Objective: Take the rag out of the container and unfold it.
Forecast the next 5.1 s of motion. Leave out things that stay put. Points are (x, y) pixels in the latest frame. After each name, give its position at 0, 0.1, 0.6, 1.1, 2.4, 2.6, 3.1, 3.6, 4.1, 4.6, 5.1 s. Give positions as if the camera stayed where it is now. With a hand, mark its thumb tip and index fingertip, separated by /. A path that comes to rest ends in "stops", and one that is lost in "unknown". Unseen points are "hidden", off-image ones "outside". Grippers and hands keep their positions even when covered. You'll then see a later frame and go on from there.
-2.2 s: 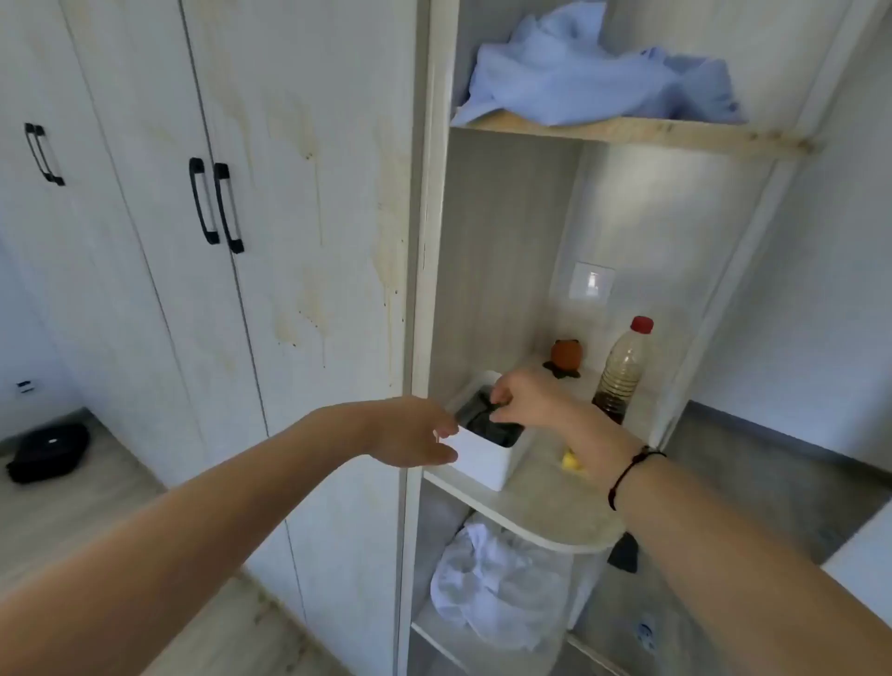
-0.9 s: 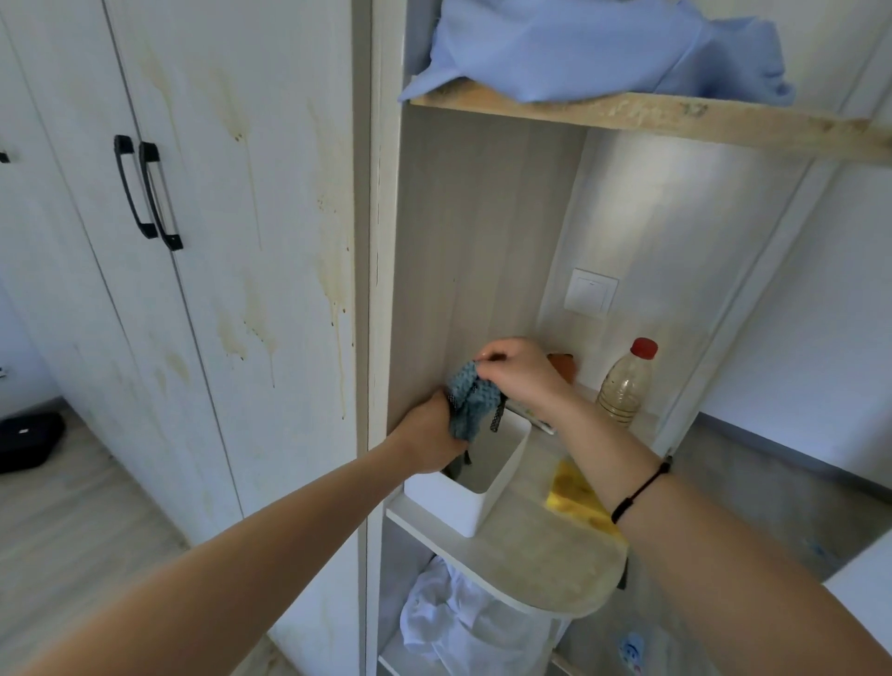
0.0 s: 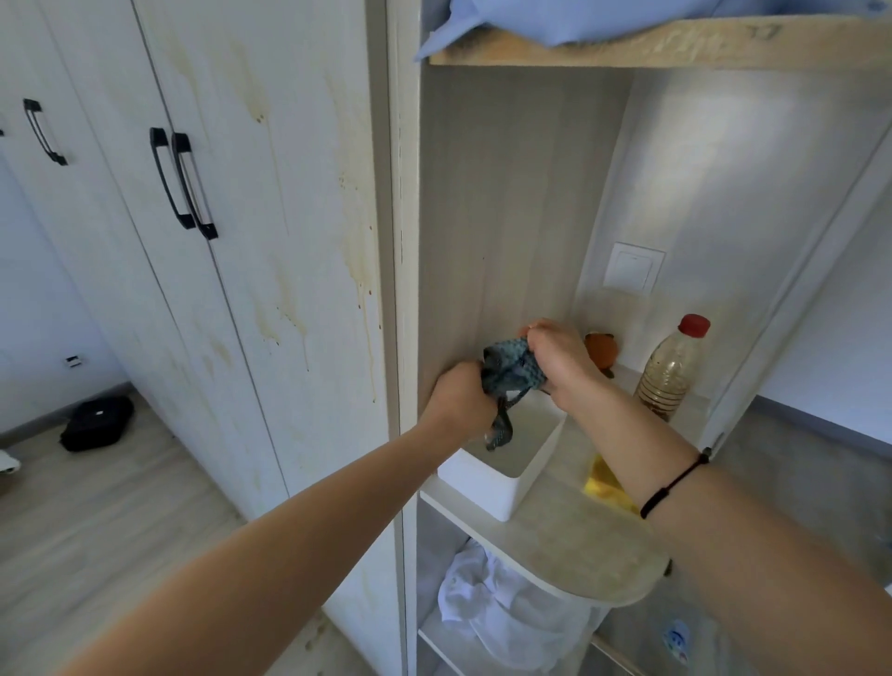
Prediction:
gray-green textured rag: (509, 372) (512, 385) (523, 403) (503, 397) (502, 400) (509, 399) (502, 381) (506, 360) (260, 407) (73, 441) (90, 303)
left hand: (484, 389)/(490, 391) (486, 380)/(493, 377) (502, 402)/(504, 408) (500, 408)/(497, 405) (477, 417)/(478, 401) (479, 419)/(476, 403) (502, 388)/(477, 365) (487, 333)/(470, 360) (204, 290)/(204, 325) outside (4, 255)/(43, 198)
right hand: (530, 347)/(513, 344) (526, 368)/(511, 373) (509, 386)/(512, 387) (485, 366)/(492, 376) (501, 386)/(501, 399) (502, 377)/(505, 393) (497, 361)/(486, 365) (507, 312)/(477, 327) (339, 309)/(331, 347) (153, 325)/(179, 363) (142, 306)/(130, 253)

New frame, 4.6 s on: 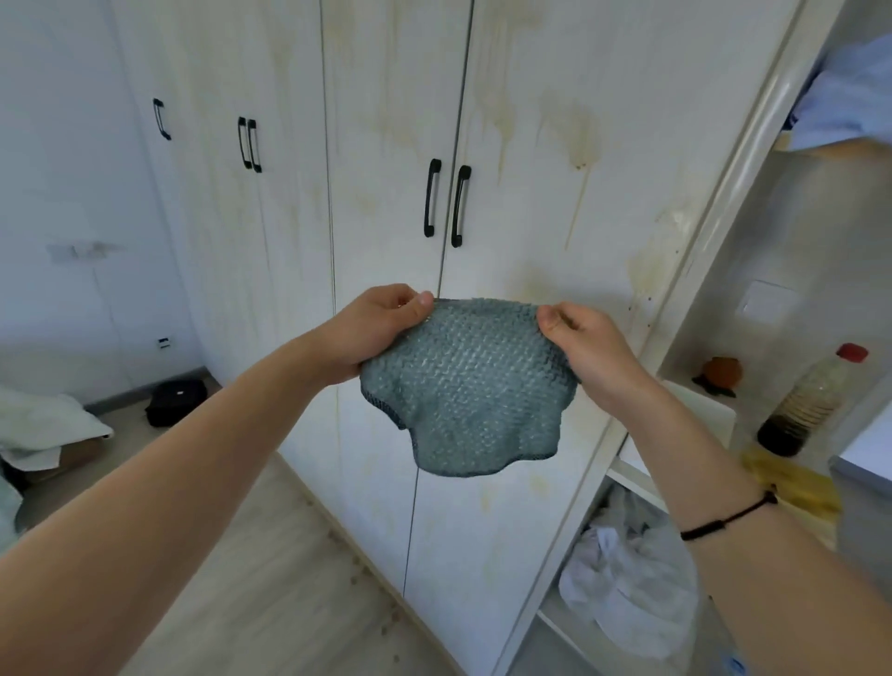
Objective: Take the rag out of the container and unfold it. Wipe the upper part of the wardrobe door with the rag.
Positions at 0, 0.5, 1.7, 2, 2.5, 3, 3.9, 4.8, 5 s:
gray-green textured rag: (471, 382) (483, 287) (532, 138) (509, 132) (498, 189) (461, 159) outside outside outside
left hand: (437, 295)/(431, 323) (443, 249)/(455, 212) (490, 97)/(473, 102) (460, 106)/(465, 109) (467, 150)/(461, 159) (469, 104)/(479, 133) outside outside outside
right hand: (536, 306)/(533, 336) (521, 292)/(515, 255) (571, 114)/(618, 105) (563, 86)/(588, 104) (546, 146)/(558, 148) (457, 114)/(478, 104) outside outside outside

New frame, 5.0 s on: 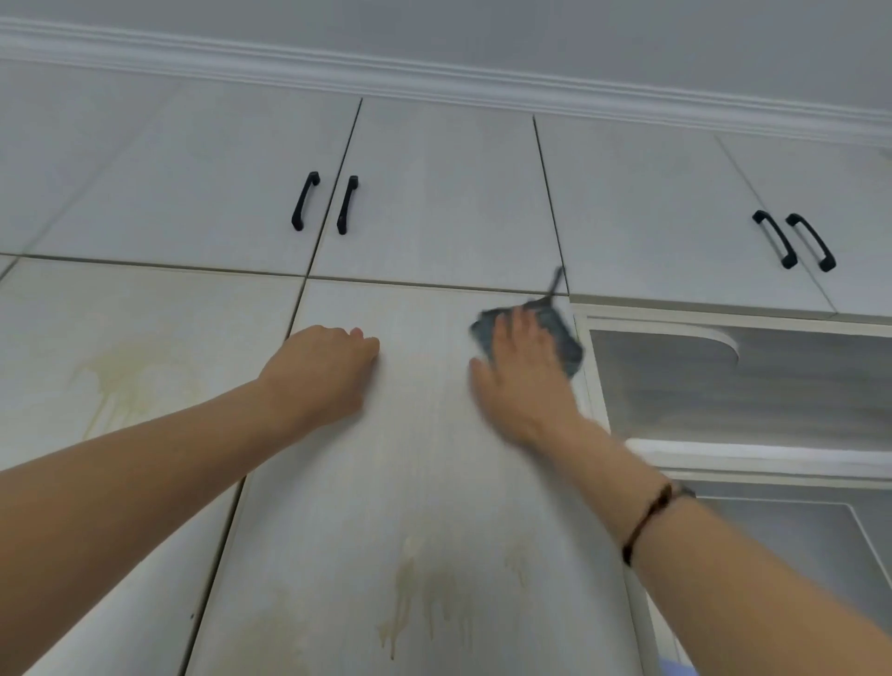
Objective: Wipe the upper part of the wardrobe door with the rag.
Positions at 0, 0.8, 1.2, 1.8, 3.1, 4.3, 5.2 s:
gray-green textured rag: (527, 337) (546, 319) (536, 369) (514, 340) (406, 282) (358, 272) (315, 333)
left hand: (341, 373)/(359, 353) (303, 396)/(356, 325) (301, 395)/(359, 328) (296, 398)/(350, 332) (246, 366)/(267, 371) (249, 374)/(262, 378) (228, 400)/(243, 400)
right hand: (475, 360)/(504, 323) (505, 322)/(537, 298) (515, 380)/(516, 368) (487, 353)/(496, 321) (381, 294)/(389, 265) (329, 275)/(335, 252) (283, 359)/(282, 327)

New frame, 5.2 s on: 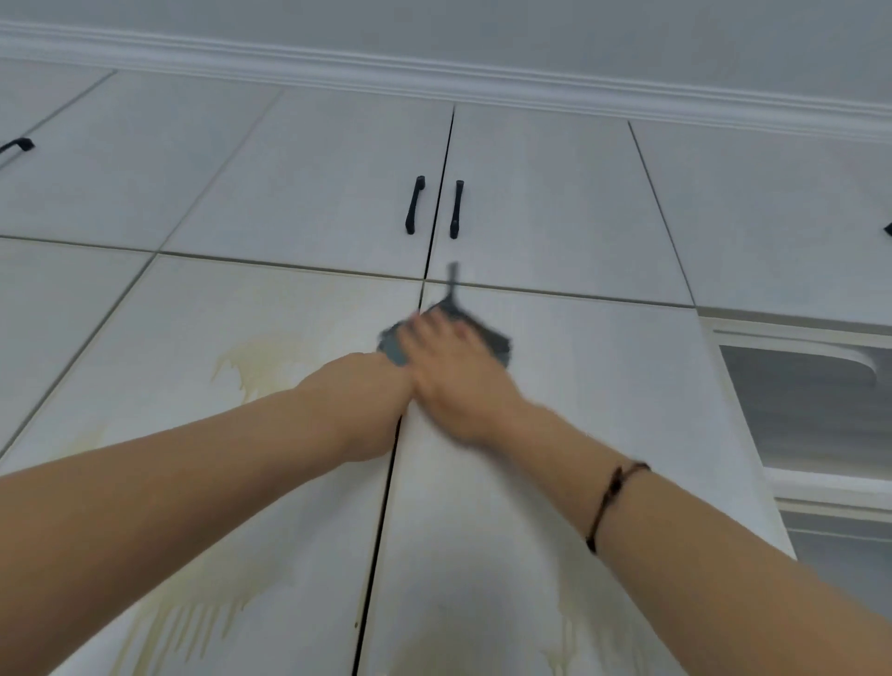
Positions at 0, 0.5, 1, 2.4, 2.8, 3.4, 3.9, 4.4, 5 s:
gray-green textured rag: (446, 339) (465, 380) (489, 366) (482, 360) (471, 364) (442, 418) (560, 379) (538, 435) (496, 533)
left hand: (376, 404)/(387, 404) (354, 434)/(381, 411) (321, 426)/(402, 390) (323, 436)/(390, 393) (321, 429)/(395, 392) (332, 432)/(383, 397) (355, 398)/(374, 410) (356, 435)/(374, 410) (357, 444)/(379, 395)
right hand: (418, 364)/(410, 331) (441, 419)/(422, 373) (482, 389)/(453, 354) (438, 350)/(462, 354) (424, 354)/(449, 360) (393, 420)/(417, 427) (514, 362)/(539, 375) (496, 430)/(517, 445) (446, 531)/(484, 542)

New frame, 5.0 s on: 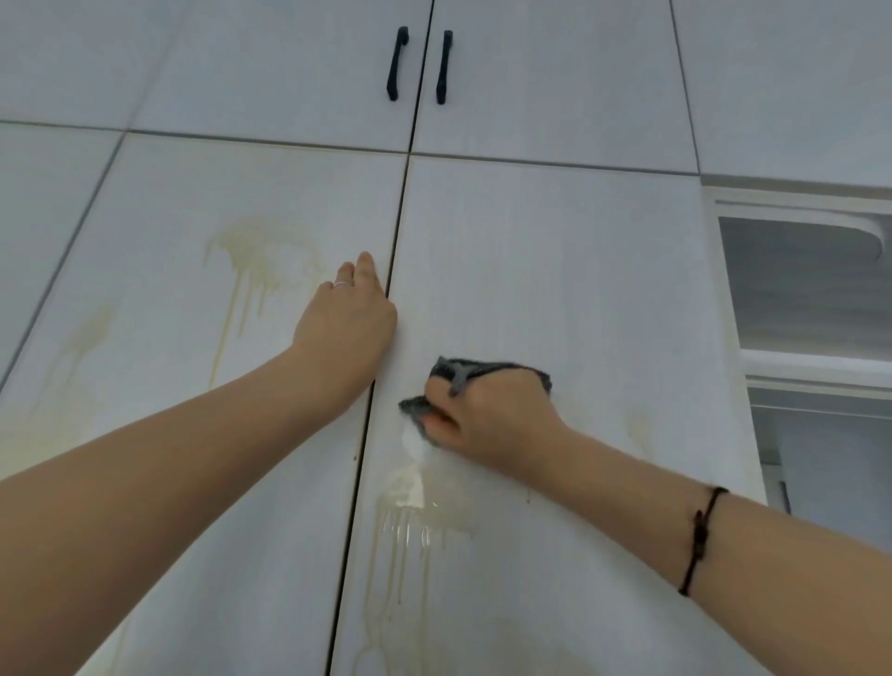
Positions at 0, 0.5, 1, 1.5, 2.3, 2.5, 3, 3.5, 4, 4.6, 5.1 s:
gray-green textured rag: (471, 390) (457, 325) (487, 285) (590, 264) (521, 470) (688, 292) (725, 306) (708, 274) (659, 317) (737, 391) (731, 429)
left hand: (343, 317)/(363, 273) (321, 319)/(361, 258) (327, 316)/(363, 256) (352, 312)/(352, 289) (347, 314)/(348, 291) (345, 315)/(343, 302) (345, 327)/(345, 303) (357, 319)/(356, 309) (354, 317)/(357, 272) (353, 354)/(369, 290) (339, 409)/(362, 342)
right hand: (426, 389)/(460, 397) (411, 323)/(444, 339) (436, 268)/(460, 289) (550, 239)/(568, 266) (473, 475)/(505, 489) (648, 260)/(664, 295) (686, 284)/(709, 317) (664, 254)/(689, 285) (616, 313)/(640, 336) (715, 381)/(744, 409) (680, 411)/(703, 447)

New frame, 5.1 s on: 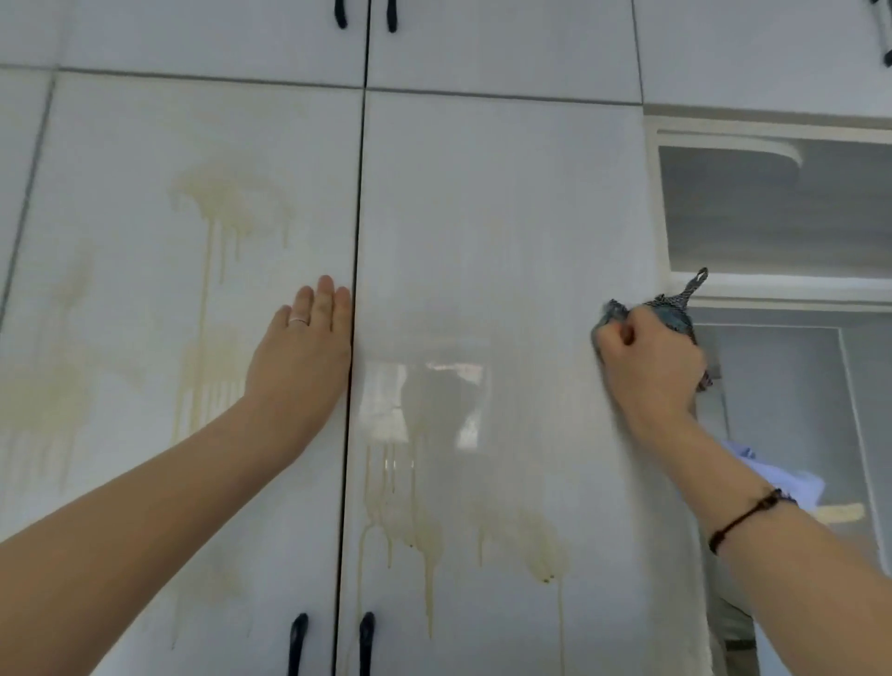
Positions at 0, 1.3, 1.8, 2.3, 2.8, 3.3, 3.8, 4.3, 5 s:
gray-green textured rag: (652, 329) (390, 321) (392, 268) (405, 344) (393, 469) (378, 451) (355, 552) (351, 552) (363, 584)
left hand: (323, 338)/(337, 277) (291, 340)/(330, 278) (290, 338)/(323, 272) (282, 435)/(327, 373) (282, 443)/(319, 380) (293, 445)/(318, 387) (285, 443)/(315, 385) stops
right hand: (614, 318)/(630, 346) (350, 326)/(372, 340) (359, 269)/(375, 290) (362, 341)/(386, 362) (343, 473)/(376, 483) (333, 487)/(367, 465) (308, 606)/(329, 577) (310, 615)/(334, 587) (365, 645)/(354, 636)

